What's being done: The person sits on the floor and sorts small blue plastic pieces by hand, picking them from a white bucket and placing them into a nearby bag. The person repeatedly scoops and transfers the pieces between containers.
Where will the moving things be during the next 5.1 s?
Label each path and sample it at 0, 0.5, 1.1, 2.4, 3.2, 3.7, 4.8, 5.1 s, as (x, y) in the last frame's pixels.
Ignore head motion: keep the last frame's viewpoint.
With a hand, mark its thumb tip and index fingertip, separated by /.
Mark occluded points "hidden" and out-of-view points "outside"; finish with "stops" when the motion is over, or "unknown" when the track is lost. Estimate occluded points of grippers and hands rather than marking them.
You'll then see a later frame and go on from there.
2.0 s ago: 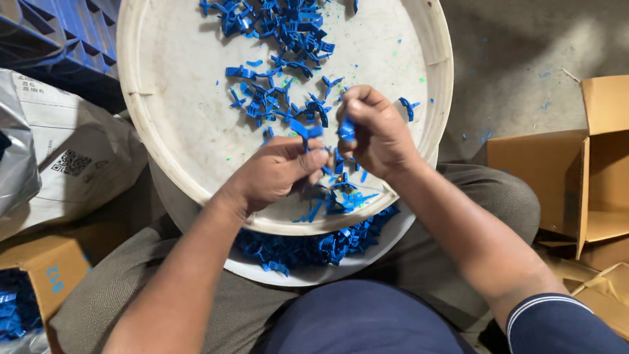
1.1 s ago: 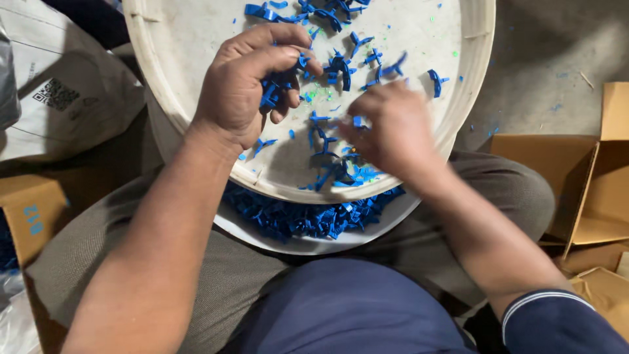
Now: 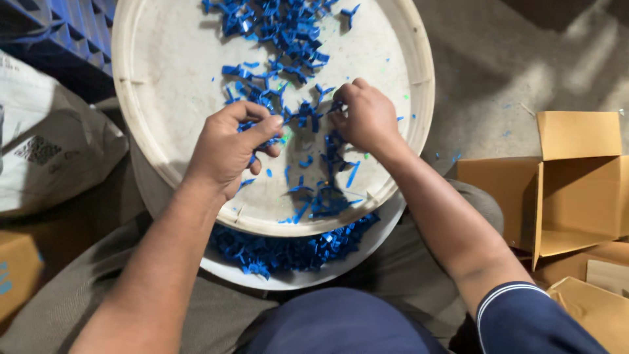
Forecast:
handful of small blue plastic pieces: (258, 136) (278, 158) (264, 149) (278, 155) (274, 141) (277, 147) (259, 181) (272, 214)
left hand: (276, 121)/(272, 124) (305, 172)/(301, 163) (259, 111)/(276, 129) (296, 148)/(296, 140) (282, 119)/(282, 129) (291, 140)/(280, 152) (263, 142)/(270, 152) (285, 191)/(290, 200)
right hand: (335, 116)/(340, 102) (299, 157)/(290, 146) (301, 144)/(293, 125) (324, 132)/(320, 121) (302, 153)/(295, 124) (310, 166)/(307, 148) (306, 157)/(311, 148) (302, 209)/(299, 181)

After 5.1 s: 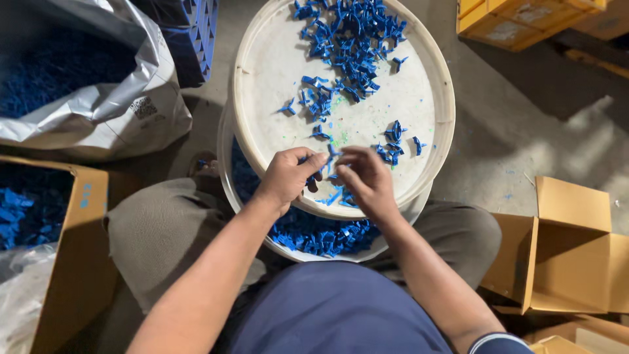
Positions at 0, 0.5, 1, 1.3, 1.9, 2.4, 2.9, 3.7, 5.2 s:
handful of small blue plastic pieces: (310, 172) (288, 160) (259, 132) (269, 128) (264, 125) (272, 125) (285, 145) (282, 140) (288, 142)
left hand: (326, 155)/(325, 167) (292, 138)/(295, 145) (267, 111)/(264, 108) (262, 96)/(270, 100) (272, 104)/(267, 101) (285, 107)/(280, 108) (282, 114)/(286, 120) (281, 109)/(282, 113) (299, 124)/(296, 122)
right hand: (336, 170)/(337, 151) (349, 161)/(356, 146) (306, 139)/(310, 128) (350, 138)/(356, 132) (323, 111)/(324, 110) (333, 154)/(337, 149) (310, 93)/(313, 80) (300, 115)/(301, 88) (352, 114)/(351, 107)

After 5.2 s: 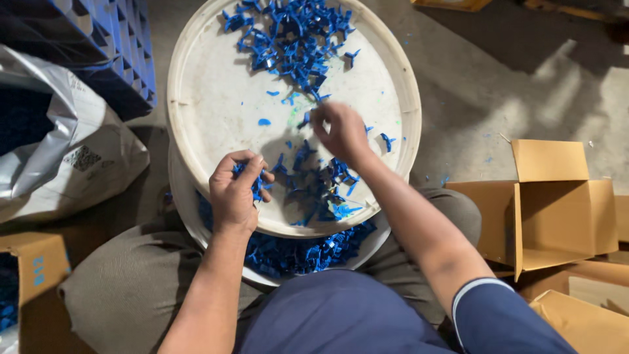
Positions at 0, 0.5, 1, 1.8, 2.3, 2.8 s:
left hand: (259, 159)/(255, 156) (264, 163)/(260, 161) (243, 154)/(261, 157) (233, 156)/(235, 157) unknown
right hand: (316, 123)/(314, 117) (310, 101)/(322, 99) (296, 132)/(299, 120) (285, 195)/(282, 170) (372, 149)/(372, 133) (388, 126)/(392, 115)

